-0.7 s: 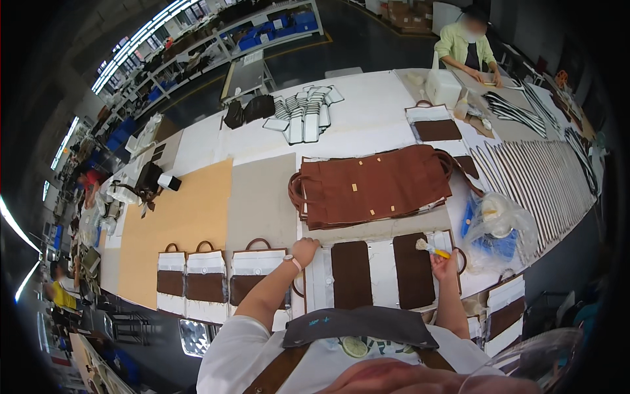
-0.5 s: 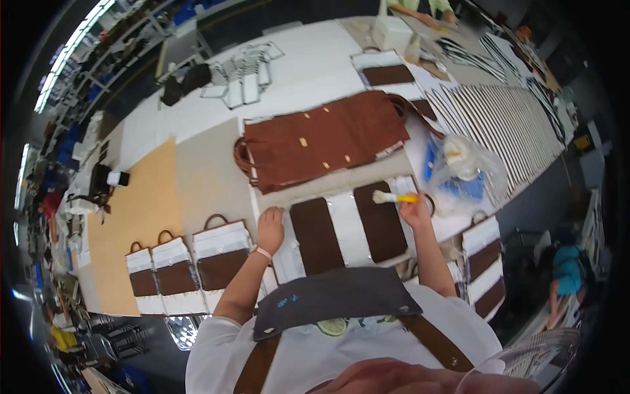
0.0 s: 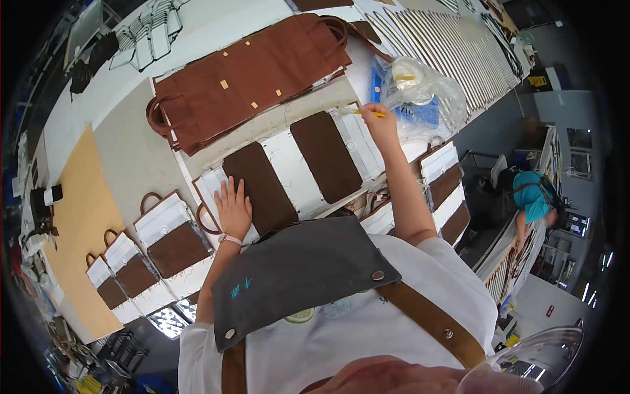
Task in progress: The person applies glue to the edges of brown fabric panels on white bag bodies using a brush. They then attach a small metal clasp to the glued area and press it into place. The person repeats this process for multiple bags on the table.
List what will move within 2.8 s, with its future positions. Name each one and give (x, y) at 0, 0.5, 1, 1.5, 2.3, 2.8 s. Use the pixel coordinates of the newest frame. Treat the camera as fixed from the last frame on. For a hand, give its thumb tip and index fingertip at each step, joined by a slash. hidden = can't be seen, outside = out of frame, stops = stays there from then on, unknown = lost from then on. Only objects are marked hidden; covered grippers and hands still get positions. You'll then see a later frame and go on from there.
yellow-handled glue brush: (362, 112) (358, 109) (358, 110) (333, 112) (324, 118) (325, 113)
right hand: (361, 111)/(362, 114) (357, 111)/(358, 106) (353, 116)/(349, 111) (332, 114)/(331, 113) (330, 119)/(327, 116) (323, 115)/(321, 112)

